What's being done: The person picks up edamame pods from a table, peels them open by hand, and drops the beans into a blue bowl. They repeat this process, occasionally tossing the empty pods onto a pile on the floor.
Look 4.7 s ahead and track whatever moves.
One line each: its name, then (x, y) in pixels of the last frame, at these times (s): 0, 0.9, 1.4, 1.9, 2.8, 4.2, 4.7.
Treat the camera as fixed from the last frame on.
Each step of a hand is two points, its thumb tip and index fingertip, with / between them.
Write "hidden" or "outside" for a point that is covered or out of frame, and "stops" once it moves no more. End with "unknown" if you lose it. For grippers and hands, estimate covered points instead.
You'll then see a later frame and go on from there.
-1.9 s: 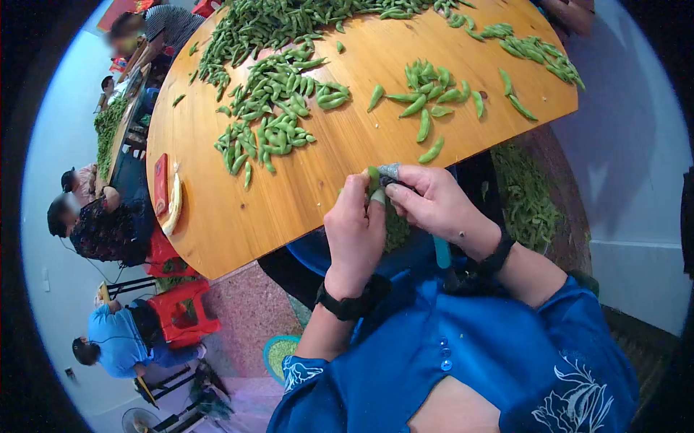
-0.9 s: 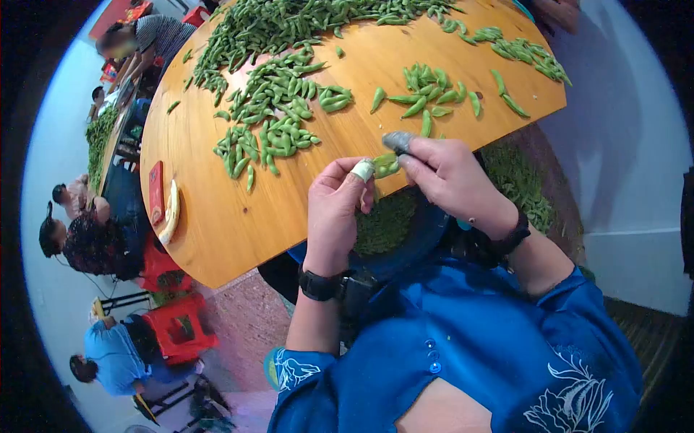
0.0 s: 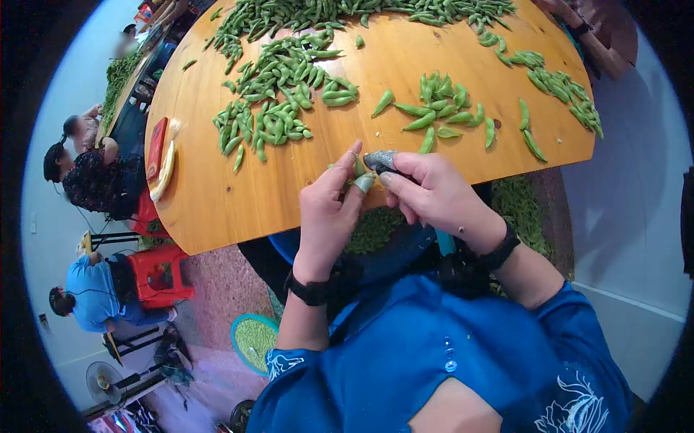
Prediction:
small knife with teal handle: (444, 238) (422, 247) (407, 255) (407, 238) hidden (432, 277) (433, 274)
green edamame pod: (359, 168) (359, 173) (344, 167) (351, 156) hidden hidden hidden
green edamame pod: (428, 141) (428, 141) (428, 141) (393, 155) (329, 184) (366, 197) (365, 199)
left hand: (361, 183)/(356, 146) (355, 187)/(366, 155) (344, 169)/(358, 156) (339, 171)/(356, 169) (319, 187)/(311, 184) (368, 215)/(369, 177) (365, 218)/(370, 177)
right hand: (387, 177)/(384, 188) (376, 185)/(367, 191) (358, 179)/(348, 173) (373, 159)/(359, 163) (456, 130)/(454, 125) (383, 213)/(384, 231) (379, 215)/(371, 224)

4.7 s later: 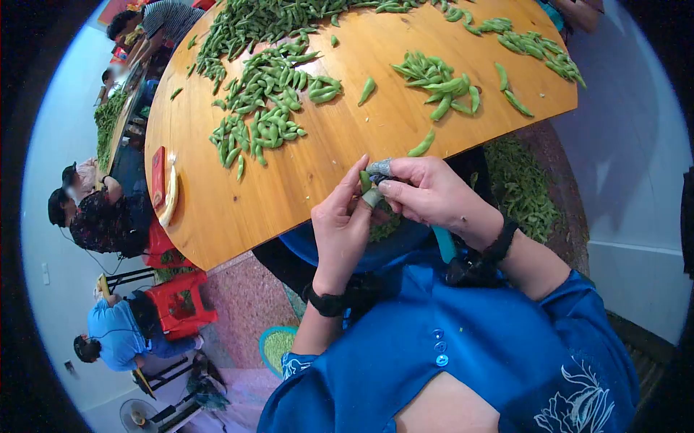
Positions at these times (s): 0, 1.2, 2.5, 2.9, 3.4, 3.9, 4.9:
small knife with teal handle: (442, 237) hidden (437, 252) (444, 255) (452, 258) (458, 257) (444, 259)
green edamame pod: (365, 181) (345, 172) (370, 191) (369, 202) (374, 205) (377, 214) (360, 204)
left hand: (368, 197)/(365, 157) (357, 182)/(361, 170) (366, 209)/(368, 176) (368, 224)/(356, 178) (372, 219)/(372, 183) (381, 230)/(382, 195) (361, 208)/(371, 197)
right hand: (380, 188)/(374, 199) (392, 192)/(392, 195) (384, 201)/(380, 211) (388, 210)/(391, 209) (387, 212)/(372, 211) (393, 224)/(381, 228) (378, 211)/(367, 210)

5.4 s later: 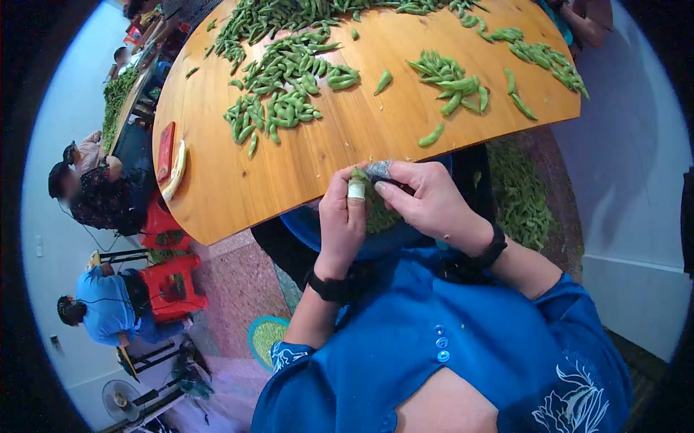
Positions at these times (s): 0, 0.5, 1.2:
left hand: (358, 183)/(366, 176) (348, 188)/(359, 180) (394, 101)/(383, 97)
right hand: (382, 190)/(368, 179) (377, 192)/(369, 187) (459, 88)/(460, 89)

